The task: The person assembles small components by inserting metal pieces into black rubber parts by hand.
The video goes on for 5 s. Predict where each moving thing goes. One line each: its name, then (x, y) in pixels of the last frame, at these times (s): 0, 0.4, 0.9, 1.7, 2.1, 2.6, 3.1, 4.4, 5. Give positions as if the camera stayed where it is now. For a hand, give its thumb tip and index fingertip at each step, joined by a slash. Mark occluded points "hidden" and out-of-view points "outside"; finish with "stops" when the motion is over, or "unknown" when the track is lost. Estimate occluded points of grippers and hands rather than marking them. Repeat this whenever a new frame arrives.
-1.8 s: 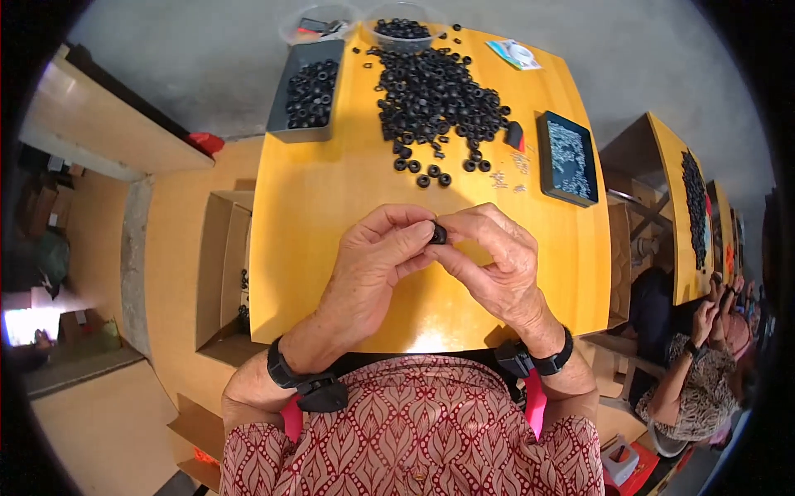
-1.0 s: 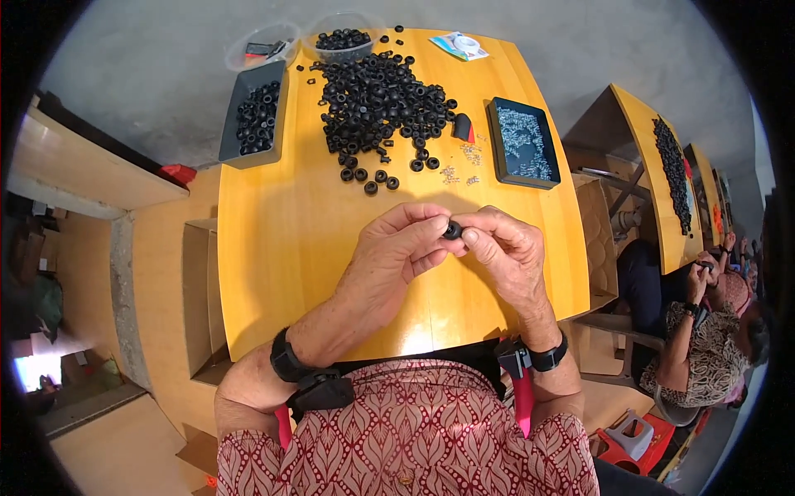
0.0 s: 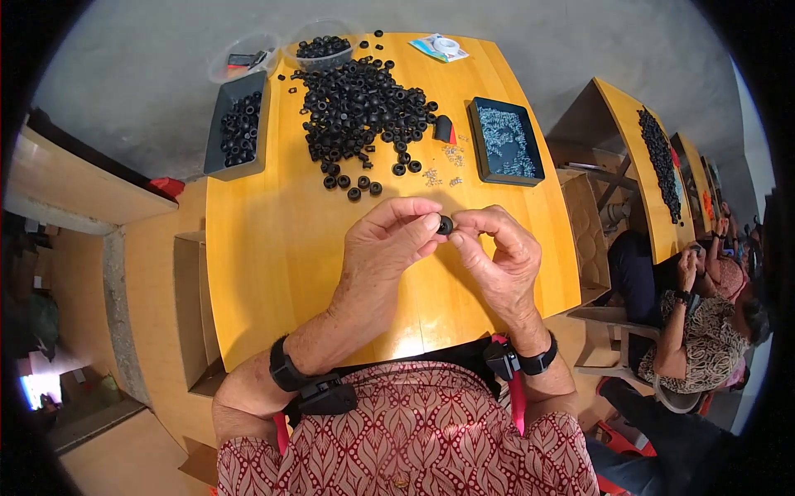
round black rubber shell: (445, 226) (441, 224) (435, 226) (281, 199) (168, 283) hidden hidden hidden hidden
round black rubber shell: (399, 170) (399, 170) (399, 170) (399, 170) (399, 170) (399, 170) (399, 170) (396, 168) (383, 188)
left hand: (430, 220)/(434, 209) (433, 227)/(433, 208) (424, 226)/(427, 211) (276, 211)/(276, 194) (157, 286)/(152, 277) (194, 253)/(203, 235) (288, 242)/(299, 232) (368, 247)/(381, 243) (375, 191)/(384, 189)
right hand: (455, 238)/(459, 226) (454, 236)/(456, 224) (449, 234)/(449, 223) (454, 235)/(446, 222) (478, 184)/(472, 176) (544, 203)/(419, 222) (607, 232)/(484, 240) (410, 165)/(408, 155) (401, 202)/(393, 181)

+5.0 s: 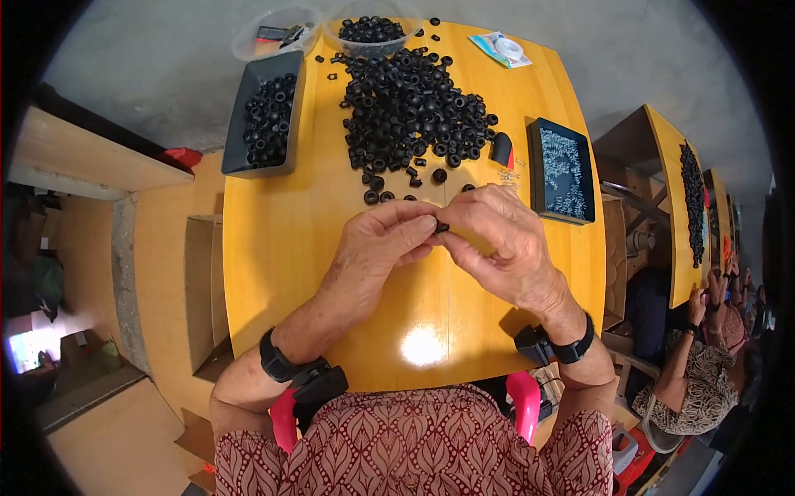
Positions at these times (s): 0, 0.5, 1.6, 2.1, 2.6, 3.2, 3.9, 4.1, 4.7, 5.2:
round black rubber shell: (441, 226) (448, 234) (449, 238) (448, 249) (441, 256) (439, 250) (448, 250) stops
small metal spring: hidden hidden hidden hidden hidden hidden (474, 249) (460, 257) (456, 264) (451, 261)
left hand: (428, 219)/(435, 212) (432, 229)/(438, 224) (434, 236)/(448, 236) (435, 245)/(442, 242) (434, 255)/(441, 241) (432, 251)/(437, 237) (434, 249)/(442, 238) (434, 252)/(438, 246) (438, 256)/(448, 238) (437, 258)/(450, 244)
right hand: (453, 235)/(450, 213) (452, 248)/(450, 222) (455, 251)/(458, 229) (455, 260)/(459, 243) (482, 254)/(484, 239) (507, 214)/(509, 202) (485, 256)/(486, 249) (473, 266)/(471, 255) (465, 273)/(468, 258) (462, 279)/(462, 263)

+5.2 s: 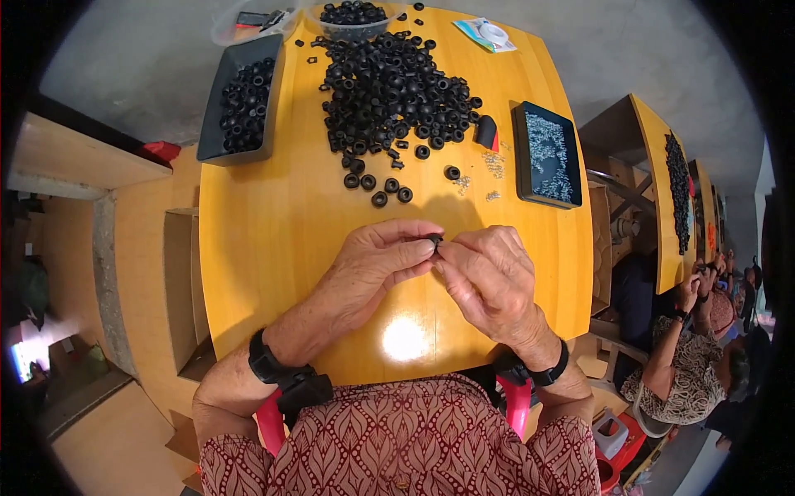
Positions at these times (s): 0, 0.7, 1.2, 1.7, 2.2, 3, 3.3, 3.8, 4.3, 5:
round black rubber shell: (434, 241) (434, 243) (426, 242) (424, 248) (416, 239) (407, 221) (413, 225) (412, 224) (407, 219) (413, 225)
small black slotted insert: (397, 165) (397, 165) (397, 165) (397, 165) (404, 185) (417, 222) (421, 229) (429, 227) (416, 231) (422, 240)
small metal spring: (437, 246) (438, 247) (429, 244) (428, 249) (420, 239) hidden hidden hidden hidden hidden
left hand: (422, 243)/(435, 228) (424, 243)/(433, 230) (418, 244)/(425, 231) (415, 249)/(424, 237) (405, 240)/(414, 227) (394, 223)/(404, 207) (397, 227)/(410, 212) (399, 226)/(411, 211) (397, 224)/(405, 208) (402, 230)/(410, 212)
right hand: (449, 264)/(449, 247) (448, 263)/(450, 246) (488, 194)/(491, 186) (432, 156)/(432, 147) (412, 176)/(406, 167) (428, 229)/(423, 211) (429, 239)/(429, 221) (435, 240)/(435, 222) (427, 244)/(427, 225) (430, 249)/(432, 232)

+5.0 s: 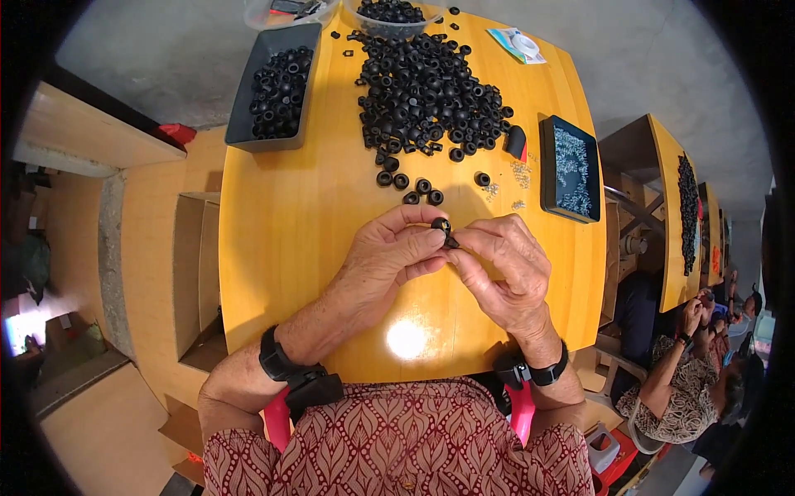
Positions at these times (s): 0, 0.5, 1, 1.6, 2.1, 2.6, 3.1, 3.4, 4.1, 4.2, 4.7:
round black rubber shell: (441, 227) (450, 238) (452, 246) (452, 246) (451, 244) (452, 245) (452, 246) (452, 246) (449, 247) (450, 247) (456, 246)
left hand: (431, 232)/(438, 214) (439, 239)/(448, 226) (445, 248)/(453, 233) stops
right hand: (457, 252)/(462, 235) (472, 253)/(479, 237) (472, 257)/(476, 240) (471, 260)/(477, 242) (474, 256)/(476, 237) (471, 256)/(472, 238) (472, 254)/(475, 238) (477, 254)/(478, 236) (463, 259)/(462, 238) (459, 261)/(464, 236) (454, 256)/(462, 232)

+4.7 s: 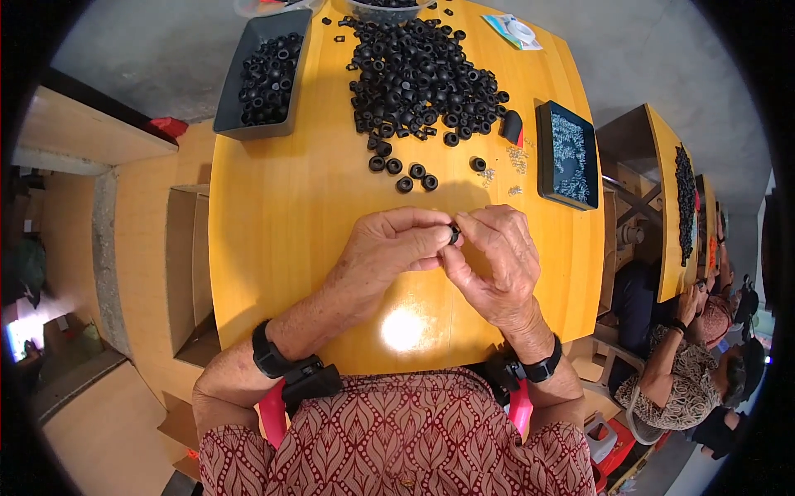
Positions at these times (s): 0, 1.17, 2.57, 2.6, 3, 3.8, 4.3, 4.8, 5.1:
round black rubber shell: (477, 164) (477, 164) (477, 164) (477, 164) (477, 164) (481, 164) (437, 226) (441, 226) (436, 230)
left hand: (439, 230)/(447, 223) (442, 236)/(450, 239) (434, 209)/(454, 206) (429, 206)/(450, 204) (383, 221)/(396, 198) (188, 242)/(190, 223) (426, 227)/(432, 207) (433, 225)/(440, 215) (428, 228)/(436, 218)
right hand: (450, 244)/(458, 218) (452, 247)/(466, 219) (440, 245)/(452, 233) (444, 241)/(456, 229) (443, 246)/(451, 221) (484, 172)/(488, 157) (447, 237)/(440, 202) (536, 185)/(537, 166) (503, 178)/(502, 162)

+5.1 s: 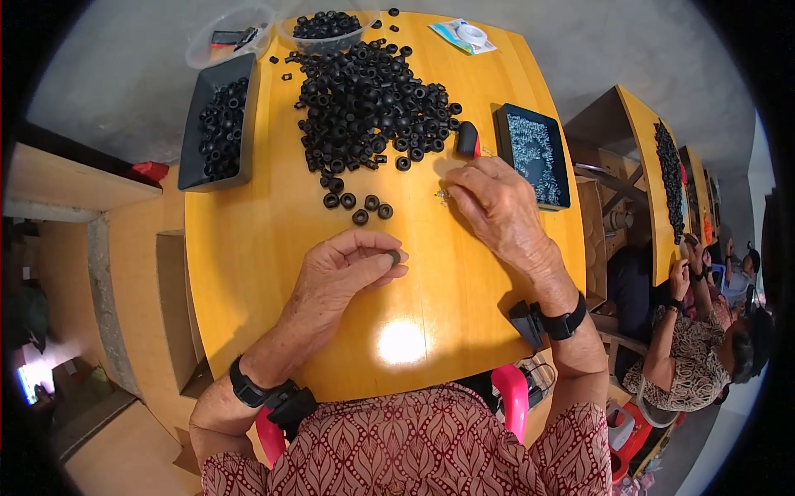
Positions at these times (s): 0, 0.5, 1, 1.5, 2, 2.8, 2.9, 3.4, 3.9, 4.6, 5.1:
round black rubber shell: (393, 258) (393, 259) (393, 259) (393, 259) (396, 260) (404, 264) (406, 265) (411, 271) (408, 261) (405, 264) (406, 267)
small metal spring: hidden hidden hidden hidden hidden (440, 246) (443, 251) (443, 257) (436, 262) (419, 267) (430, 264)
right hand: (461, 192)/(458, 176) (459, 189)/(460, 183) (482, 182)/(472, 170) (492, 181)/(487, 166) (457, 191)/(456, 178) (443, 254)/(443, 238) (444, 258)/(445, 242) (443, 266)/(448, 250) (437, 271)/(442, 258) (426, 275)/(428, 263) (432, 274)/(438, 263)

